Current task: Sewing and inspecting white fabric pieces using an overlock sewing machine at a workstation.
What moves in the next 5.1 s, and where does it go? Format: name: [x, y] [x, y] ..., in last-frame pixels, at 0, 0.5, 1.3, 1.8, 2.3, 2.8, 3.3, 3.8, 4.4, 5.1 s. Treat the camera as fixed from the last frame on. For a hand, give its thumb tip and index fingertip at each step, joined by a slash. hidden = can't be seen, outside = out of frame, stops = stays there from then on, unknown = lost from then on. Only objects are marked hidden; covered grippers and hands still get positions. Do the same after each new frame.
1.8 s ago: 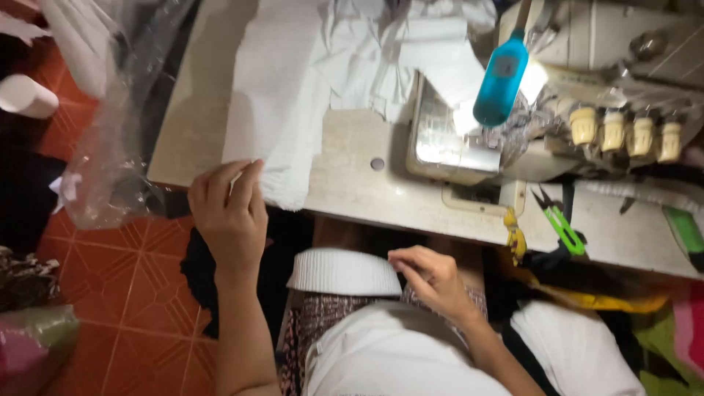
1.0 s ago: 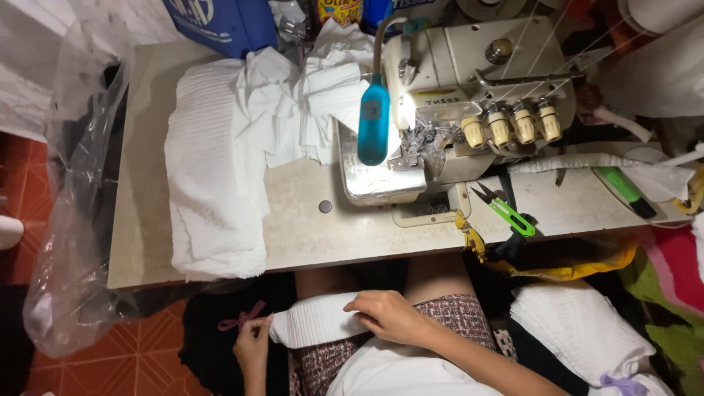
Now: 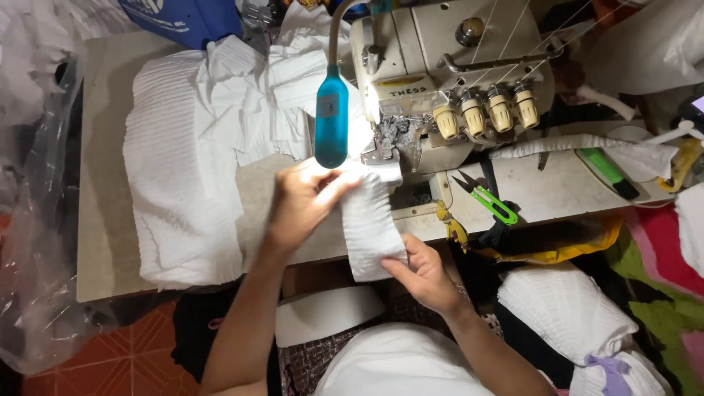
white ribbed fabric strip: [371, 220] [375, 204] [371, 214] [374, 207] [364, 204] [368, 190] [366, 168] [363, 140] hidden hidden
white ribbed fabric strip: hidden hidden hidden hidden hidden [300, 319] [322, 312] [373, 223] [371, 200] [368, 215]
left hand: [353, 180]/[344, 184] [359, 143]/[353, 148] [297, 202]/[297, 201] [273, 311]/[272, 308] [269, 321]/[267, 320] [236, 328]/[231, 321] [302, 308]/[304, 292] [373, 179]/[360, 183] [367, 139]/[362, 132] [268, 311]/[277, 310]
right hand: [382, 259]/[379, 248] [373, 258]/[371, 244] [365, 265]/[369, 260] [375, 257]/[383, 232] [370, 255]/[383, 222] [376, 237]/[388, 206] [379, 212]/[383, 187] [417, 188]/[382, 176] [375, 227]/[385, 198] [367, 248]/[378, 214]

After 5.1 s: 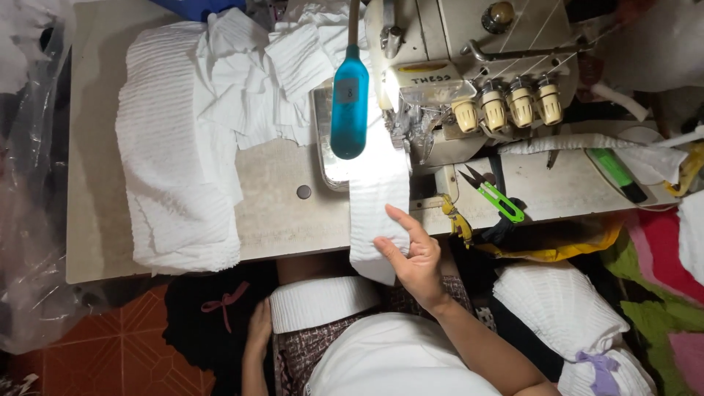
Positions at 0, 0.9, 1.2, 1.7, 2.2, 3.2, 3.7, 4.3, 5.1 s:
white ribbed fabric strip: [378, 209] [377, 194] [377, 192] [381, 183] [378, 159] hidden hidden hidden hidden
white ribbed fabric strip: hidden [301, 305] [339, 301] [397, 282] [394, 285] [385, 190] [379, 192] [379, 191] [382, 202]
chain of sewn white fabric pieces: [264, 79] [264, 79] [264, 79] [264, 79] [264, 79] [264, 79] [286, 60] [279, 73] [279, 73]
left hand: [266, 299]/[275, 298] [245, 295]/[236, 279] [326, 300]/[338, 295] [407, 296]/[385, 291] [408, 272]/[388, 264] [384, 126]/[380, 126] [342, 74]/[318, 55] [301, 226]/[294, 245] [280, 313]/[280, 309]
right hand: [377, 243]/[389, 209] [380, 240]/[391, 207] [380, 240]/[391, 209] [387, 225]/[397, 192] [390, 198]/[392, 174] [388, 216]/[394, 191] [380, 229]/[378, 213] [382, 230]/[382, 214] [389, 234]/[392, 213]

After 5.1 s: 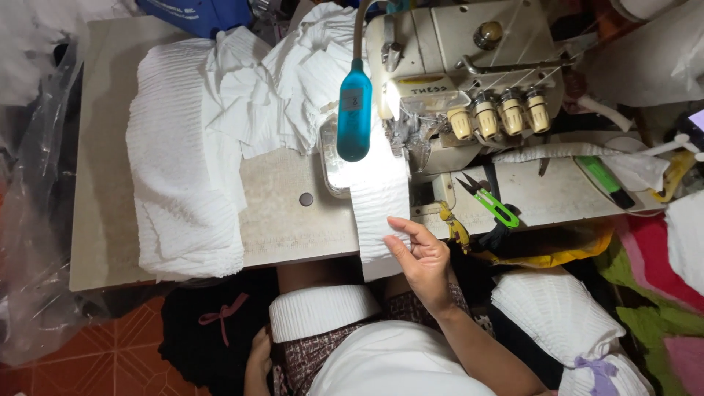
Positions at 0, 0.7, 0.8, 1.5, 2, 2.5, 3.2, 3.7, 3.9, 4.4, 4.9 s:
white ribbed fabric strip: [381, 209] [380, 187] [381, 184] [373, 156] [372, 144] [372, 144] hidden hidden hidden hidden hidden
white ribbed fabric strip: hidden [293, 318] [292, 318] [327, 316] [319, 316] [313, 316] [390, 225] [389, 245] [390, 212] [385, 207] [378, 213]
white ribbed fabric strip: hidden hidden hidden hidden hidden hidden hidden [430, 244] [386, 265] [396, 278] [384, 282]
left hand: [278, 324]/[278, 321] [239, 318]/[237, 322] [237, 314]/[235, 319] [310, 299]/[298, 305] unknown
right hand: [387, 240]/[390, 220] [388, 224]/[394, 198] [388, 222]/[394, 195] [391, 196]/[391, 169] [375, 233]/[362, 217] [362, 296]/[353, 249] [399, 225]/[389, 223] [412, 236]/[402, 215] [380, 240]/[385, 243] [371, 253]/[382, 255] [371, 267]/[369, 257]

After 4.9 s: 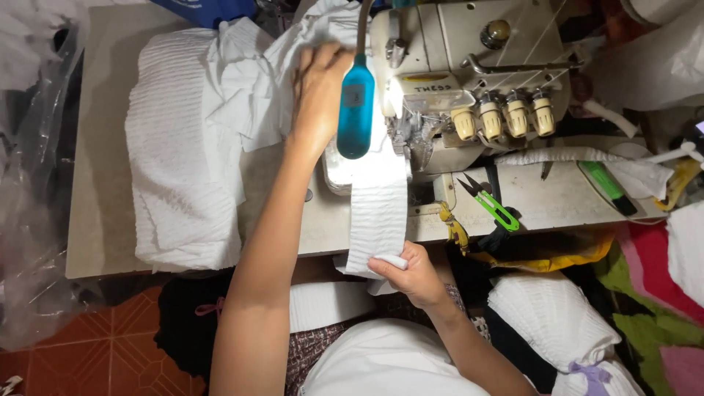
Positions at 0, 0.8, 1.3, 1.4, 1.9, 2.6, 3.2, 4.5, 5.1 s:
white ribbed fabric strip: [378, 211] [381, 201] [385, 202] [388, 198] [388, 185] [376, 156] [372, 136] hidden hidden
white ribbed fabric strip: [383, 280] [398, 263] [402, 263] [405, 262] [401, 249] [393, 250] [394, 243] [362, 225] [379, 204]
chain of sewn white fabric pieces: [288, 72] [255, 77] stops
left hand: [343, 74]/[350, 58] [329, 173]/[328, 170] [380, 218]/[387, 207] [381, 218]/[388, 208] [384, 206]/[388, 190] [320, 271]/[327, 264] [390, 246]/[378, 216] [378, 171]/[379, 169] [379, 142]/[381, 142]
right hand: [370, 265]/[369, 255] [369, 251]/[381, 245] [377, 256]/[385, 239] [383, 254]/[398, 224] [386, 239]/[392, 210] [388, 191]/[394, 160] [389, 255]/[434, 218] [360, 246]/[362, 230] [365, 240]/[366, 229]

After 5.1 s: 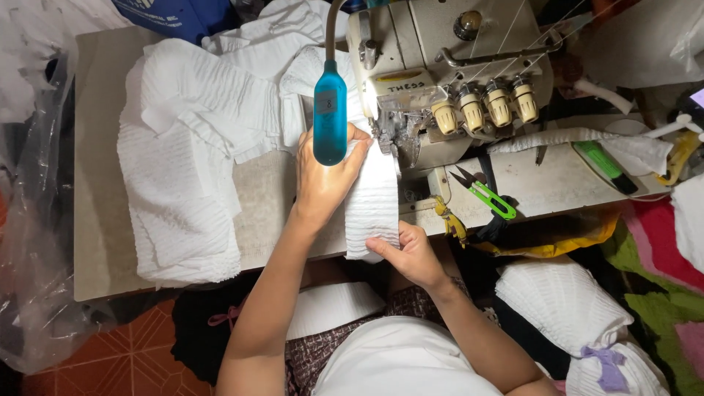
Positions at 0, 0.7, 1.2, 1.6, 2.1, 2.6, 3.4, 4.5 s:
white ribbed fabric strip: [372, 204] [375, 219] [375, 213] [379, 205] [381, 194] [375, 173] [357, 123] [357, 123]
white ribbed fabric strip: hidden hidden hidden hidden hidden hidden [324, 306] [398, 260]
chain of sewn white fabric pieces: [242, 88] [247, 78] [244, 71] [242, 81] stops
left hand: [366, 142]/[367, 142] [332, 111]/[328, 73] [283, 101]/[279, 93] [378, 197]/[376, 185] [382, 207]/[385, 187] [303, 307]/[301, 295] [265, 310]/[268, 315] [396, 223]/[384, 223]
right hand: [360, 240]/[361, 229] [375, 258]/[405, 211] [375, 256]/[386, 222] [378, 249]/[391, 217] [386, 239]/[396, 209] [383, 211]/[388, 186] [411, 194]/[409, 178] [399, 271]/[386, 249]

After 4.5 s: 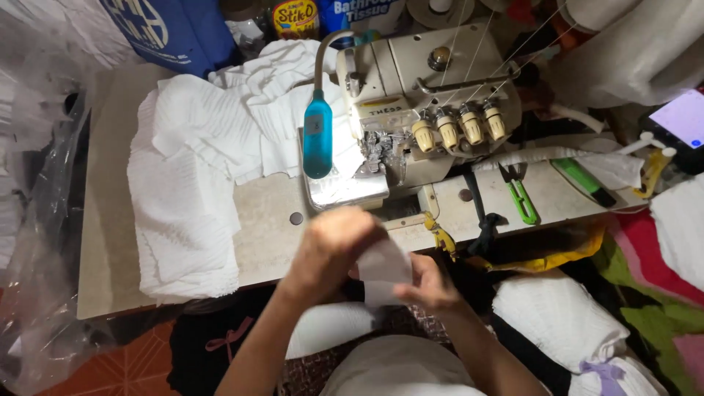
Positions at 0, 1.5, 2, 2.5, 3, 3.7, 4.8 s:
white ribbed fabric strip: [384, 273] [362, 227] [360, 220] [359, 220] [358, 201] [346, 172] [342, 137]
white ribbed fabric strip: hidden hidden hidden hidden [324, 328] [323, 330] [290, 334]
chain of sewn white fabric pieces: [242, 110] [262, 101] [235, 109] [236, 115] stops
left hand: [381, 238]/[370, 238] [284, 86]/[276, 84] [242, 131]/[229, 112] [294, 315]/[291, 305] [265, 326]/[274, 338] [271, 339]/[268, 343] [223, 339]/[225, 337]
right hand: [385, 283]/[373, 264] [364, 262]/[372, 233] [367, 266]/[378, 233] [368, 262]/[377, 234] [370, 239]/[377, 212] [365, 205]/[366, 179] [314, 292]/[306, 278]

